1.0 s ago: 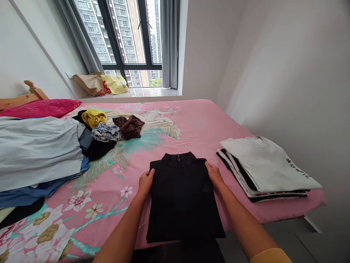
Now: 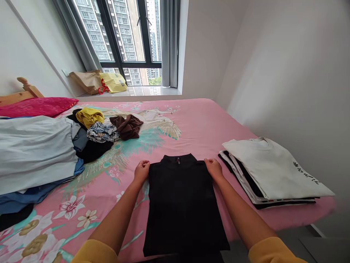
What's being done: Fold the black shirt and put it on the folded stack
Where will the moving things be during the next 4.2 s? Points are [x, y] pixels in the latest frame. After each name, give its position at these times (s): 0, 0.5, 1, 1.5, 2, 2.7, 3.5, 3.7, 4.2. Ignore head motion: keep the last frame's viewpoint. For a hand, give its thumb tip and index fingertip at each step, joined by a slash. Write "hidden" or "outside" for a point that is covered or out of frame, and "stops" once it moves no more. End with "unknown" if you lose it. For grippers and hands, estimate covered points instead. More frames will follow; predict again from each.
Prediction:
left hand: [153, 163]/[153, 161] [178, 173]/[179, 166] [177, 174]/[177, 166] [178, 171]/[180, 165] [179, 170]/[179, 164] [179, 171]/[182, 162] [149, 165]/[154, 165] [151, 168]/[154, 167] [148, 168]/[151, 169]

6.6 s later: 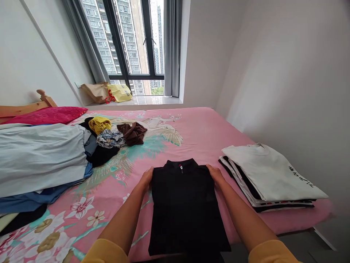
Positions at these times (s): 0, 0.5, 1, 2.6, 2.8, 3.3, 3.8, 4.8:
black zip-collar shirt: [185, 204] [186, 203] [186, 203] [187, 208] [186, 210] [187, 214] [184, 206] [184, 206]
left hand: [156, 165]/[157, 171] [157, 166]/[155, 170] [158, 174]/[157, 180] [156, 228]/[155, 236] [154, 230]/[153, 238] [159, 233]/[164, 220] [173, 214]/[165, 200] [152, 177]/[152, 172]

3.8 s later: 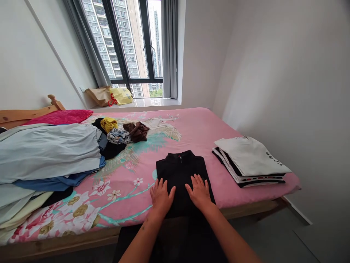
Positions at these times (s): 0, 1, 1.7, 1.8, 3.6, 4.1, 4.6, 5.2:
left hand: [174, 188]/[168, 180] [156, 164]/[156, 161] [161, 158]/[159, 157] [161, 157]/[159, 157] [158, 163]/[158, 167] [160, 159]/[159, 160] [160, 169]/[158, 179] [160, 177]/[160, 181]
right hand: [187, 183]/[191, 175] [191, 170]/[193, 163] [204, 156]/[202, 156] [203, 155]/[201, 157] [197, 156]/[199, 160] [197, 156]/[198, 158] [203, 163]/[204, 170] [207, 174]/[207, 173]

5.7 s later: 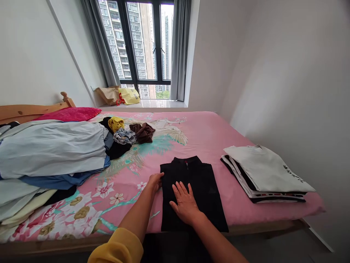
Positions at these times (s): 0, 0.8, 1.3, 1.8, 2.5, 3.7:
left hand: [164, 172]/[165, 174] [170, 170]/[170, 162] [168, 203]/[157, 191] outside/[165, 244] [167, 235]/[164, 226] [164, 173]/[168, 176]
right hand: [170, 201]/[172, 185] [185, 181]/[185, 172] [224, 194]/[225, 187] outside/[215, 251] [233, 229]/[229, 224] [179, 187]/[178, 180]

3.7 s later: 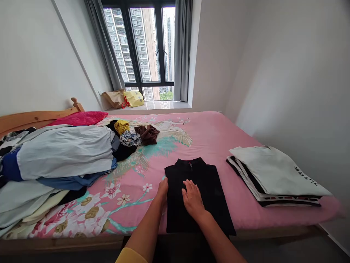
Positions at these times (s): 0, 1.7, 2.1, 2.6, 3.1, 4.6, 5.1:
black zip-collar shirt: [196, 195] [195, 196] [196, 196] [195, 194] [195, 200] [199, 210] [200, 210]
left hand: [169, 175]/[173, 178] [168, 165]/[169, 171] [175, 190]/[173, 194] [177, 211]/[173, 211] [176, 223]/[170, 216] [165, 185]/[167, 187] [179, 204]/[179, 202]
right hand: [184, 189]/[183, 182] [188, 184]/[190, 174] [221, 187]/[223, 184] [225, 209]/[229, 217] [230, 226]/[230, 226] [230, 232]/[221, 225] [231, 231]/[219, 223]

